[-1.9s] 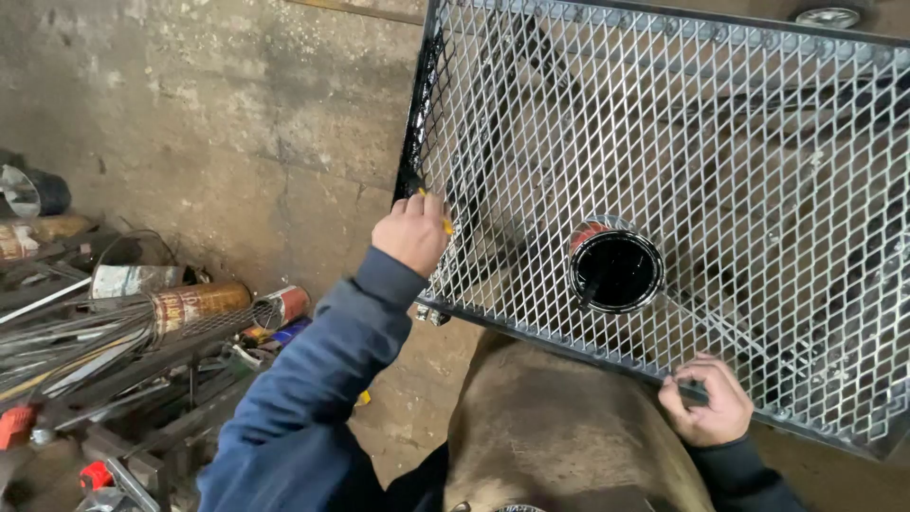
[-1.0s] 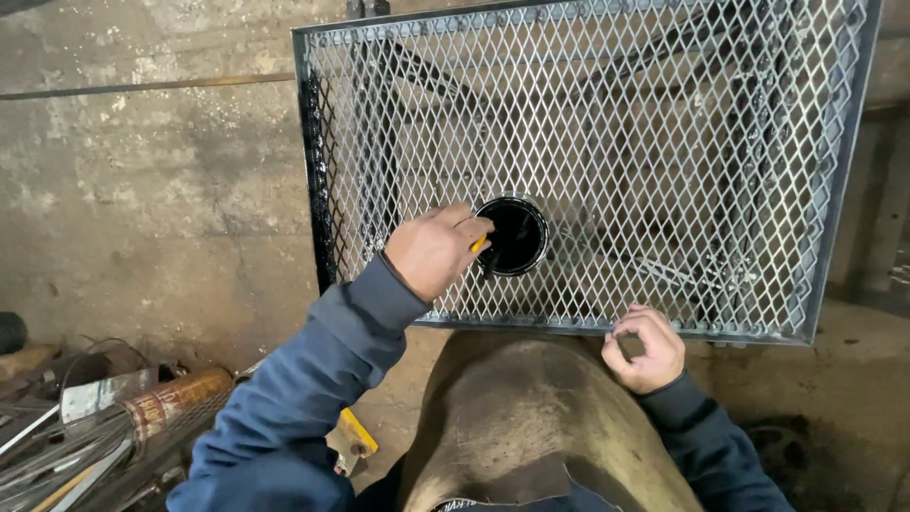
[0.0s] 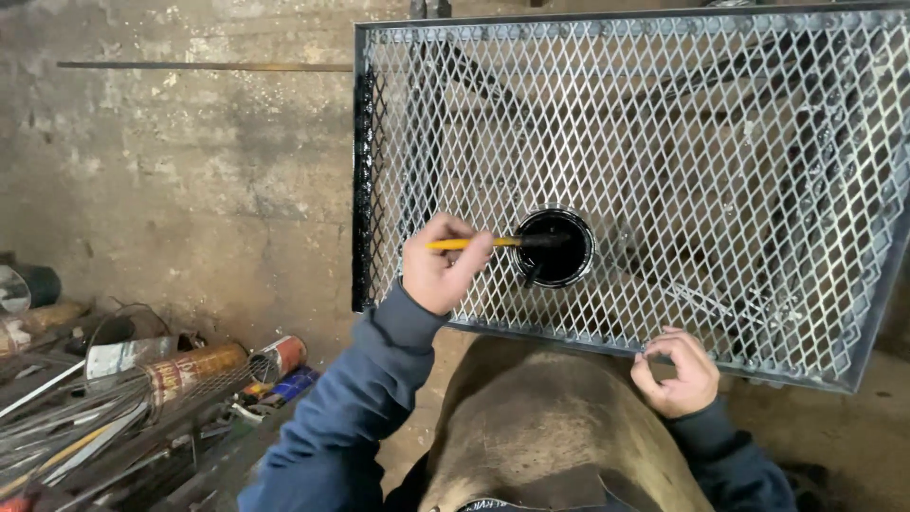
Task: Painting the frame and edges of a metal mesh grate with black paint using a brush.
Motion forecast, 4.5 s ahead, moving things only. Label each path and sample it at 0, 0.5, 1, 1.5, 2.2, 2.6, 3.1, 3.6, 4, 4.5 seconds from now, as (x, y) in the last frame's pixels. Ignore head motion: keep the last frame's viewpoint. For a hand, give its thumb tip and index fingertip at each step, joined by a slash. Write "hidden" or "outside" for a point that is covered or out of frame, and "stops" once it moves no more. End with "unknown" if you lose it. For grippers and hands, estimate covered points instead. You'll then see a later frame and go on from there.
yellow-handled paintbrush: (498, 242) (318, 112) (331, 35) (341, 31) (348, 22) (345, 36) (380, 85) (362, 75) (331, 53) (352, 63)
left hand: (496, 251)/(481, 241) (298, 127)/(300, 115) (332, 40)/(330, 32) (342, 34)/(341, 20) (350, 24)/(348, 18) (346, 40)/(343, 36) (388, 101)/(379, 87) (373, 97)/(363, 79) (328, 49)/(326, 49) (362, 76)/(356, 68)
right hand: (638, 354)/(652, 352) (619, 362)/(633, 359) (609, 382)/(618, 369) (606, 379)/(617, 366) (603, 379)/(614, 367) (604, 374)/(613, 364) (603, 375)/(616, 363) (611, 364)/(622, 354) (619, 356)/(626, 351) (647, 385)/(650, 385)

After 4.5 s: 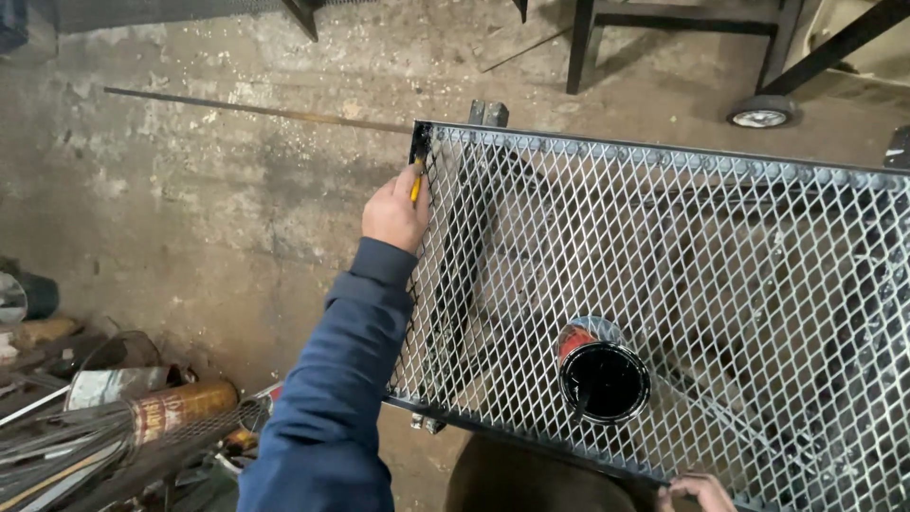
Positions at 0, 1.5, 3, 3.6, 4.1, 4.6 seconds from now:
yellow-handled paintbrush: (418, 168) (417, 187) (408, 187) (382, 139) (375, 173) (404, 219)
left hand: (426, 181)/(421, 172) (428, 209)/(418, 187) (416, 201)/(405, 189) (383, 140)/(377, 129) (371, 175)/(372, 170) (405, 220)/(409, 202)

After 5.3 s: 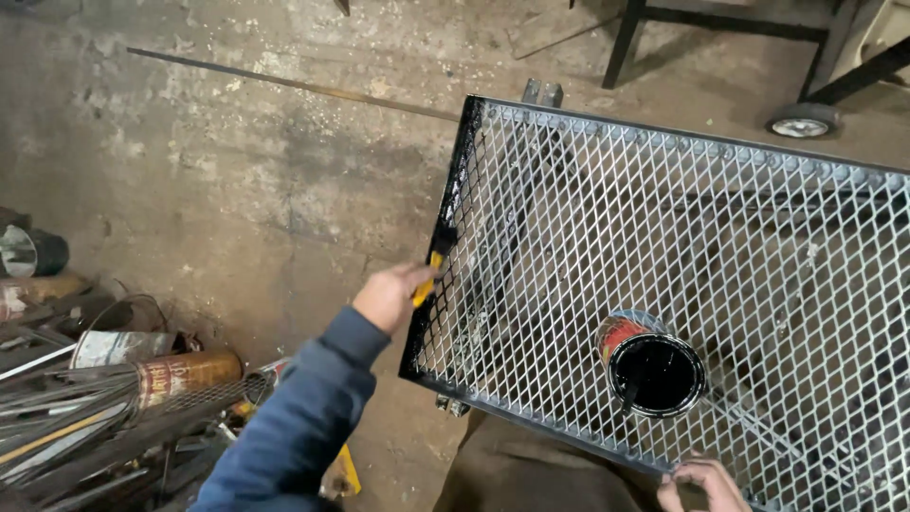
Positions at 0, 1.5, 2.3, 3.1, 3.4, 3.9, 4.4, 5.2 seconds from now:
yellow-handled paintbrush: (434, 265) (689, 420) (661, 358) (567, 330) (477, 193) (477, 91) (505, 98) (500, 98)
left hand: (418, 290)/(434, 272) (691, 429)/(688, 410) (664, 368)/(653, 347) (506, 321)/(522, 327) (459, 205)/(458, 192) (477, 91)/(471, 87) (509, 96)/(502, 92) (501, 95)/(495, 91)
right hand: (665, 474)/(678, 471) (760, 511)/outside (765, 507)/outside (741, 502)/(764, 504) (709, 497)/(731, 501) (696, 508)/(711, 511) (685, 505)/(700, 504) (689, 497)/(704, 499)

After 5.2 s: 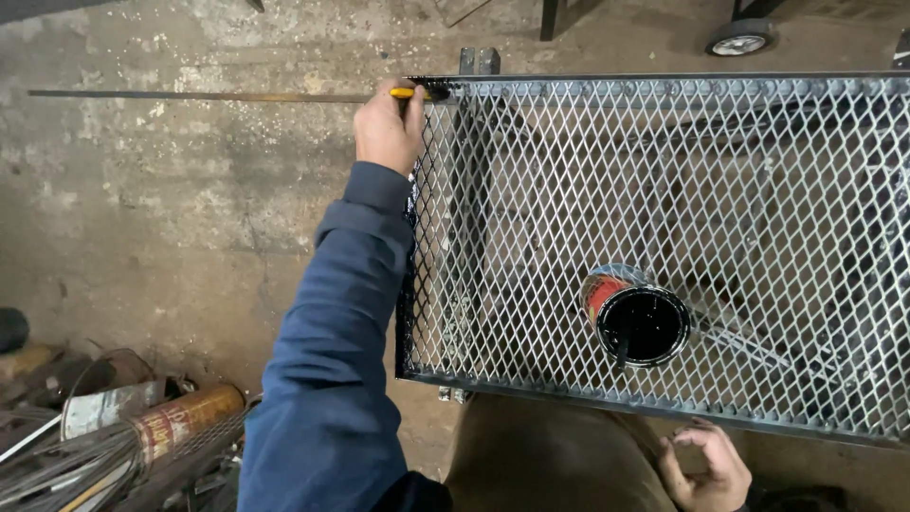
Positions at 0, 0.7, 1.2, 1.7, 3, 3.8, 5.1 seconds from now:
yellow-handled paintbrush: (418, 92) (414, 89) (398, 96) (404, 86) (426, 100) (531, 227) (587, 308)
left hand: (418, 90)/(411, 87) (409, 85)/(400, 88) (399, 90)/(390, 86) (406, 78)/(395, 83) (425, 106)/(421, 95) (516, 235)/(518, 223) (580, 321)/(580, 302)
right hand: (665, 437)/(678, 437) (664, 436)/(675, 433) (665, 439)/(678, 437) (668, 436)/(677, 436) (670, 436)/(684, 432) (668, 422)/(686, 420) (650, 414)/(674, 412)

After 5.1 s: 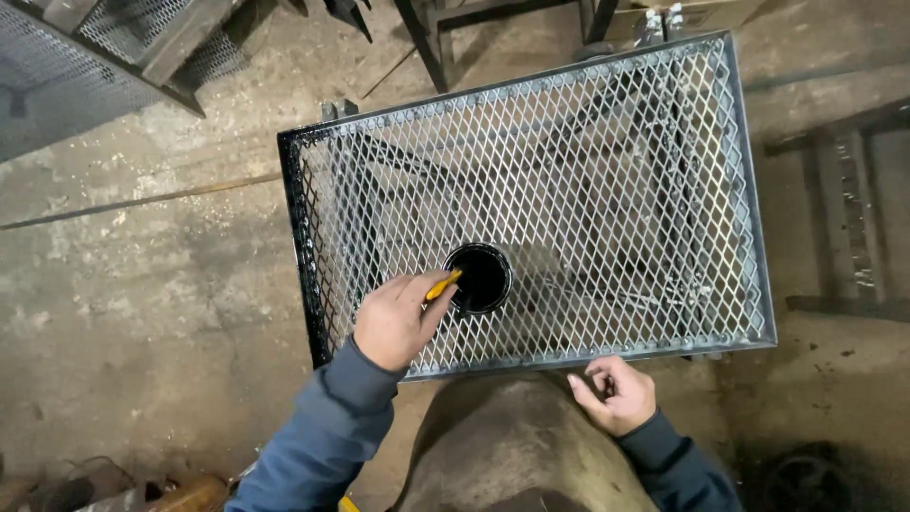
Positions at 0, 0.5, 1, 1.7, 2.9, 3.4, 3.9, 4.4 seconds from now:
yellow-handled paintbrush: (451, 279) (457, 265) (456, 265) (391, 296) (312, 142) (317, 141) (318, 143) (298, 150)
left hand: (450, 292)/(442, 274) (461, 271)/(451, 256) (459, 270)/(450, 256) (338, 294)/(355, 302) (313, 141)/(309, 138) (319, 139)/(316, 137) (321, 140)/(314, 136) (298, 145)/(293, 146)
right hand: (574, 378)/(594, 371) (579, 376)/(597, 369) (576, 377)/(597, 373) (565, 383)/(581, 377) (553, 407)/(564, 401) (554, 402)/(567, 399) (555, 401)/(568, 396) (562, 398)/(574, 392)

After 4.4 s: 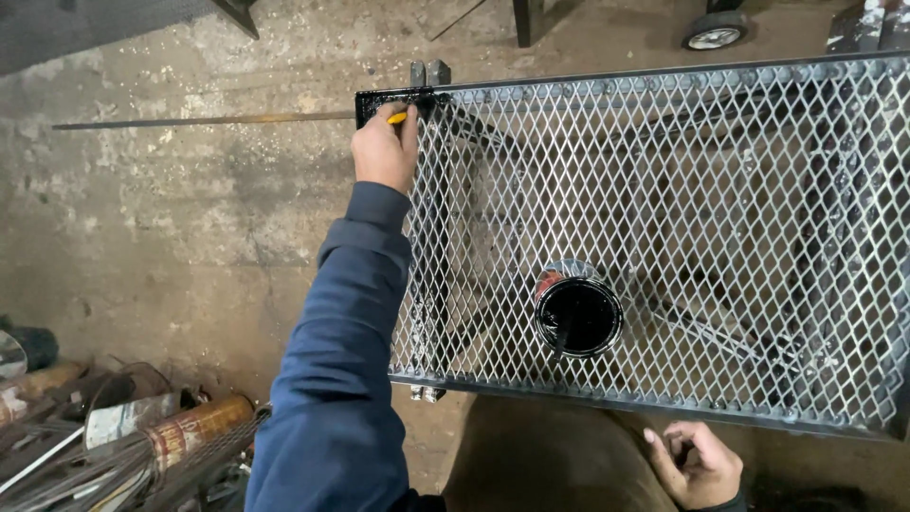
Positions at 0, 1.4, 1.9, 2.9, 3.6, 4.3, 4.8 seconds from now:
yellow-handled paintbrush: (409, 112) (431, 109) (410, 117) (377, 131) (400, 124) (381, 129) (379, 134)
left hand: (412, 107)/(403, 106) (435, 110)/(428, 104) (405, 123)/(403, 115) (377, 130)/(369, 122) (383, 117)/(397, 125) (379, 124)/(388, 124) (386, 126)/(384, 124)

